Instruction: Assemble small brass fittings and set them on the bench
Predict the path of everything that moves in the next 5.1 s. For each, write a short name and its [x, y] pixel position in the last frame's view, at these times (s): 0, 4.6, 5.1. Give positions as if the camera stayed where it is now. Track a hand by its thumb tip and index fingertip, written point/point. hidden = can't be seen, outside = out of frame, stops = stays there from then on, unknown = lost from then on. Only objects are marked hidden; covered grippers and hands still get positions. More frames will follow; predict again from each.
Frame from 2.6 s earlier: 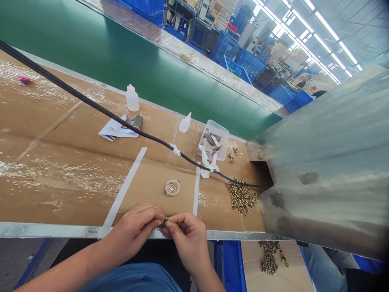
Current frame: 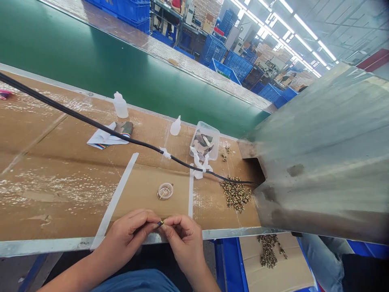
small brass fitting with blue insert: [161, 223] [147, 160] [147, 157]
left hand: [155, 224]/[160, 227] [143, 158]/[144, 156] [143, 157]/[144, 160]

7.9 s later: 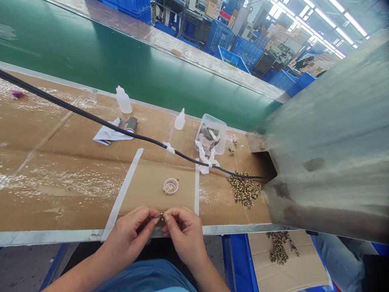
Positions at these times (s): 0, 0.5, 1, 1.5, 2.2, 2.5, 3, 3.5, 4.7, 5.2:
small brass fitting with blue insert: [162, 217] [162, 217] [162, 217] [162, 217] [162, 215] [155, 206] [159, 218] stops
left hand: [158, 221]/[159, 224] [158, 220]/[160, 224] [159, 221]/[160, 225] [159, 220]/[160, 224] [158, 217]/[158, 218] [157, 206]/[155, 211] [163, 214]/[154, 234] [164, 220]/[160, 231] stops
right hand: [166, 216]/[162, 221] [167, 215]/[162, 219] [167, 216]/[162, 219] [167, 215]/[163, 219] [168, 215]/[166, 214] [171, 214]/[168, 210] [163, 219]/[160, 219] stops

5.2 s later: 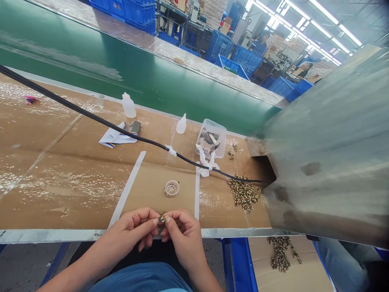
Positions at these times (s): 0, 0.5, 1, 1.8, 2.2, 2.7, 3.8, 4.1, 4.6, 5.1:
small brass fitting with blue insert: [162, 219] [163, 220] [163, 220] [159, 173] [158, 156] stops
small blue insert: hidden hidden hidden hidden [172, 212] [158, 211] [156, 200] stops
wooden toothpick: hidden hidden hidden hidden hidden hidden [174, 189] [180, 193] [167, 199] [162, 206]
left hand: [165, 218]/[160, 231] [164, 217]/[160, 233] [165, 222]/[161, 235] [160, 147]/[154, 151] [153, 210]/[156, 209] [160, 213]/[163, 207] [159, 203]/[157, 201] [158, 204]/[158, 201] stops
right hand: [166, 217]/[161, 222] [166, 216]/[163, 222] [167, 215]/[164, 220] [179, 213]/[178, 207] [176, 209]/[178, 205] [162, 212]/[162, 210] [182, 191]/[177, 193] [189, 191]/[185, 198] [179, 197]/[174, 202] [169, 216]/[163, 216]

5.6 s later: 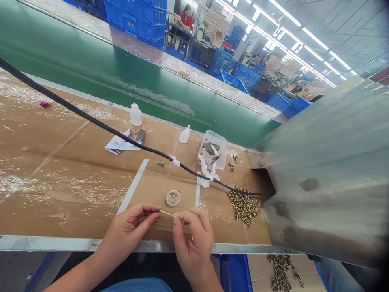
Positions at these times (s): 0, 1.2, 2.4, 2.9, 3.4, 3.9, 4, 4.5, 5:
small blue insert: [159, 211] [160, 213] hidden hidden hidden hidden hidden [168, 228] [168, 229]
wooden toothpick: [168, 213] [170, 211] [175, 199] stops
small brass fitting: hidden hidden hidden hidden [224, 209] [181, 222] [177, 225] [172, 226] [170, 228]
right hand: [179, 221]/[174, 220] [186, 208]/[181, 214] [214, 203]/[210, 200] [237, 204]/[232, 202] [228, 205]/[223, 207] [182, 225]/[182, 222] [178, 227]/[179, 225] [172, 229]/[174, 230] [173, 229]/[173, 231]

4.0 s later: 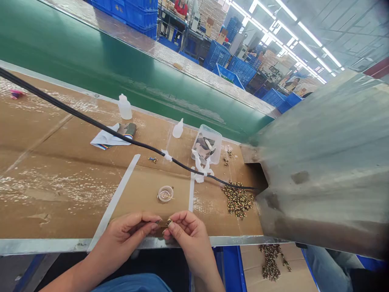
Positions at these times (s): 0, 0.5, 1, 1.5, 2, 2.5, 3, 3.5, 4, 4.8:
small brass fitting: [169, 221] [163, 223] [162, 225] stops
left hand: [155, 225]/[161, 223] [154, 226]/[161, 224] [155, 226]/[162, 226] [156, 226]/[163, 227] [154, 229]/[160, 228] [154, 230]/[160, 232] [152, 231]/[161, 233] [157, 227]/[161, 231] [156, 225]/[163, 226] [154, 228]/[160, 229]
right hand: [169, 223]/[171, 222] [163, 226]/[166, 227] [164, 226]/[164, 227] [165, 226]/[163, 229] [165, 227]/[164, 231] [164, 229]/[164, 234] [164, 230]/[163, 235] [166, 228]/[164, 232] [167, 226]/[163, 229] [167, 228]/[162, 234]

